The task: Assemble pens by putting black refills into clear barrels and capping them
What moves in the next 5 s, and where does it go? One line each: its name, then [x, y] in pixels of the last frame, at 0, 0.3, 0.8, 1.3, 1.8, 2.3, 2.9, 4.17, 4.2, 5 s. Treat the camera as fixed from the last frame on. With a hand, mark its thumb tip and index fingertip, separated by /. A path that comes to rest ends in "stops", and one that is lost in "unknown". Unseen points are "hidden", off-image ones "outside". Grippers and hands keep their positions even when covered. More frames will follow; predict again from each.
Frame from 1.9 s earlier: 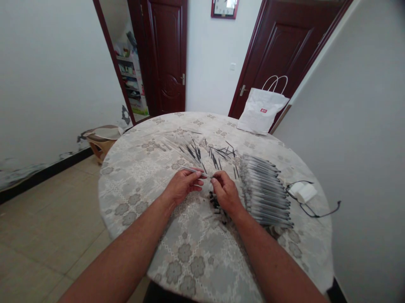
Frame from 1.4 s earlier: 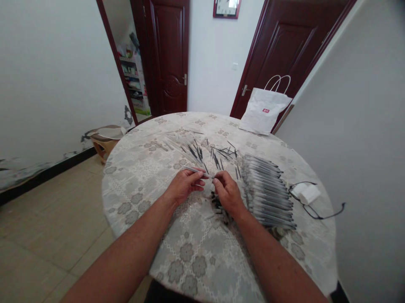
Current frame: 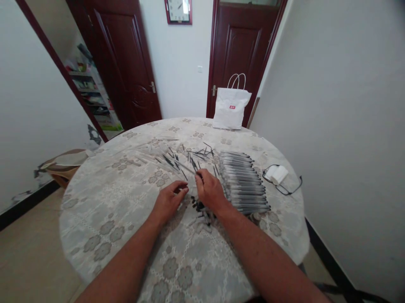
clear pen barrel: [189, 170] [195, 164] [196, 163] [178, 181] [178, 181] [178, 181] [177, 182] hidden hidden hidden
left hand: [189, 190]/[189, 186] [195, 193]/[193, 191] [186, 190]/[187, 190] [159, 175]/[160, 174] [160, 176]/[160, 173] [164, 175]/[165, 174] [167, 174]/[166, 175] [172, 190]/[179, 184] [173, 190]/[179, 185] [170, 190]/[165, 191]
right hand: [197, 178]/[194, 176] [204, 174]/[202, 170] [205, 173]/[203, 170] [193, 187]/[191, 187] [193, 187]/[192, 187] [191, 187]/[189, 186] [188, 188]/[188, 190] [220, 171]/[218, 170] [216, 173]/[215, 173] [199, 181]/[202, 180]

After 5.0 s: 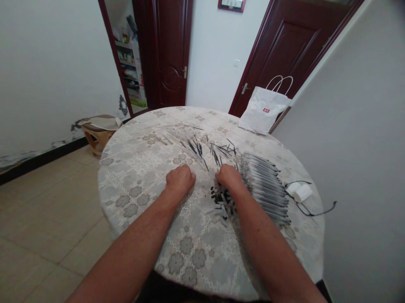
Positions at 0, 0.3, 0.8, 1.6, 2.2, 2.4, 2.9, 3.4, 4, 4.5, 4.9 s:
clear pen barrel: hidden hidden hidden [194, 158] [195, 160] [196, 160] [207, 173] [195, 159] [196, 163] stops
black pen refill: hidden [226, 160] [222, 165] [207, 173] [209, 172] [209, 172] [212, 176] hidden hidden hidden hidden
black pen tip: hidden hidden hidden hidden hidden hidden hidden [223, 178] [219, 176] [217, 169] [214, 169]
left hand: [192, 174]/[186, 173] [191, 174]/[186, 175] [189, 174]/[186, 176] [200, 161]/[196, 161] [201, 161]/[196, 161] [202, 163]/[199, 163] [219, 183]/[217, 180] [199, 161]/[201, 163] [205, 165]/[202, 163] [208, 167]/[205, 164] [209, 168]/[207, 165]
right hand: [220, 173]/[222, 173] [226, 162]/[224, 166] [221, 172]/[220, 170] [212, 179]/[209, 177] [215, 178]/[211, 177] [215, 178]/[210, 177] [221, 172]/[214, 169] [224, 179]/[221, 178] [220, 178]/[218, 177] [219, 169]/[217, 168] [217, 171]/[216, 169]

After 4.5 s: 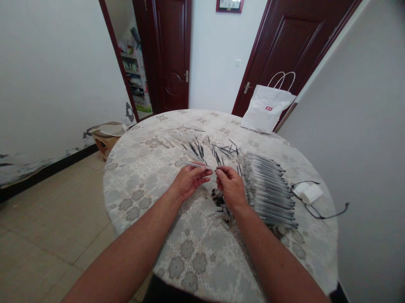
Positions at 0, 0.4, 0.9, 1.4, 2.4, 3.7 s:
right hand: [218, 171]/[217, 170] [216, 173]/[216, 171] [216, 173]/[215, 171] [220, 172]/[216, 181] stops

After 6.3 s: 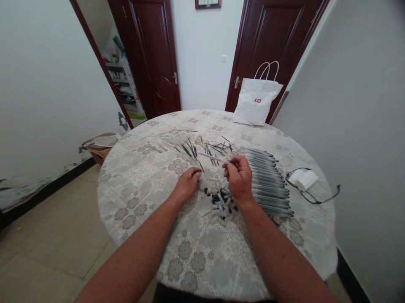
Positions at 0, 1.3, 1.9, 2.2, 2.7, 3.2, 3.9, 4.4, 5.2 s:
clear pen barrel: hidden [201, 166] [195, 170] [193, 171] [191, 170] [199, 169] [258, 157] [255, 158] hidden
pile of grey and black pen caps: [220, 204] [220, 204] [220, 204] [220, 204] [220, 204] [220, 204] [220, 204] [220, 204] [211, 198]
left hand: [202, 175]/[203, 172] [188, 164]/[188, 162] [183, 161]/[184, 158] [182, 161]/[183, 160] [183, 160]/[185, 160] [195, 165]/[194, 161] [209, 185]/[210, 183] [207, 192]/[211, 189] [206, 189]/[211, 189]

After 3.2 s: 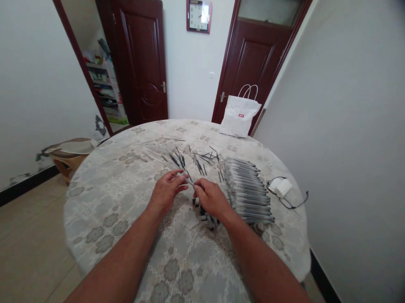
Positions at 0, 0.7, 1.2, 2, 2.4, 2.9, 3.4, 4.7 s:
clear pen barrel: [189, 180] [243, 167] [240, 168] hidden hidden hidden hidden hidden
pile of grey and black pen caps: [207, 215] [207, 215] [207, 215] [200, 207] [205, 204] [204, 198] [205, 187] [195, 197]
left hand: [185, 176]/[183, 171] [198, 196]/[199, 193] [196, 204]/[199, 200] [195, 200]/[200, 200] [195, 196]/[201, 191] [197, 196]/[203, 189] [195, 192]/[200, 184] [181, 181]/[182, 172]
right hand: [196, 187]/[193, 190] [247, 169]/[244, 168] [248, 171]/[244, 169] [197, 230]/[197, 204] [193, 237]/[201, 203] [195, 208]/[200, 191] [195, 192]/[196, 185] [198, 194]/[195, 190]

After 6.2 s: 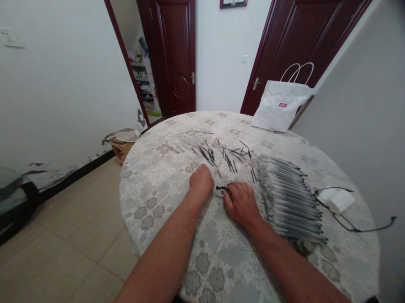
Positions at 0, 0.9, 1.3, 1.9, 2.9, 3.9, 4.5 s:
clear pen barrel: [208, 167] [200, 169] [202, 169] [207, 167] [215, 177] [207, 165] [205, 167]
left hand: [206, 178]/[205, 172] [210, 172]/[208, 172] [211, 173]/[209, 174] [211, 169]/[211, 172] [220, 177]/[217, 178] [206, 167]/[209, 169] [208, 168]/[208, 170]
right hand: [226, 194]/[226, 191] [225, 176]/[225, 176] [232, 186]/[232, 187] [231, 191]/[229, 192] [233, 191]/[229, 192] [237, 186]/[233, 183] [217, 189]/[218, 188]

